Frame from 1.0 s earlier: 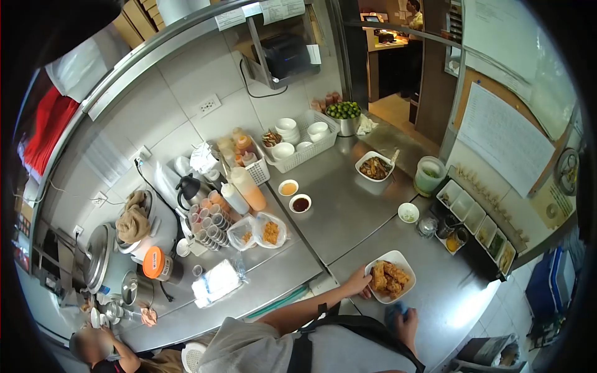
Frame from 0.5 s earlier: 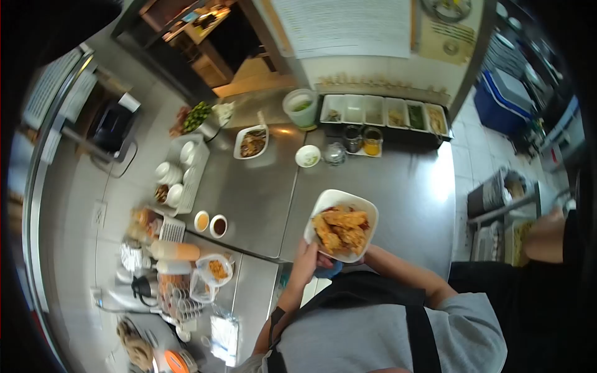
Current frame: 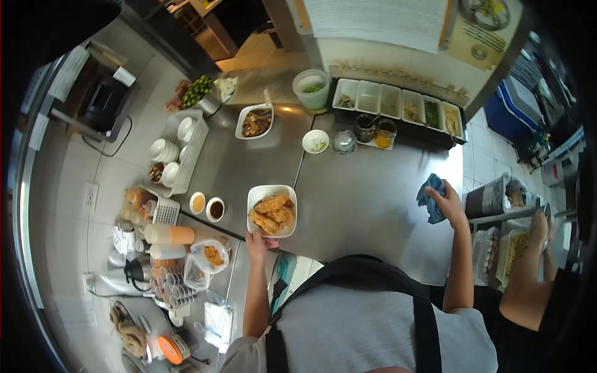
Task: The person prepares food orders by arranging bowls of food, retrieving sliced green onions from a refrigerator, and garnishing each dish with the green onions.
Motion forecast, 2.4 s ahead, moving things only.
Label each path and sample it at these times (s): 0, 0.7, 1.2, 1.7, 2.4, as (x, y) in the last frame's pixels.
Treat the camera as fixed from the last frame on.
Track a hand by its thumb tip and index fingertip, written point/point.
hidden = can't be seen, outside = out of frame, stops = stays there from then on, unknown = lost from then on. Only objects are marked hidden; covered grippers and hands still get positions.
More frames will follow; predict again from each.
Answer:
white square bowl of fried chicken: (272, 211) (257, 203) stops
blue cleaning cloth: (432, 198) (366, 241) (374, 220) stops
left hand: (258, 229)/(260, 228) (249, 236)/(251, 237) (308, 256)/(308, 256) (276, 265)/(277, 263) (289, 276)/(293, 269)
right hand: (428, 188)/(430, 186) (370, 232)/(374, 231) (335, 183)/(333, 165) (337, 145)/(326, 127) (312, 196)/(319, 190)

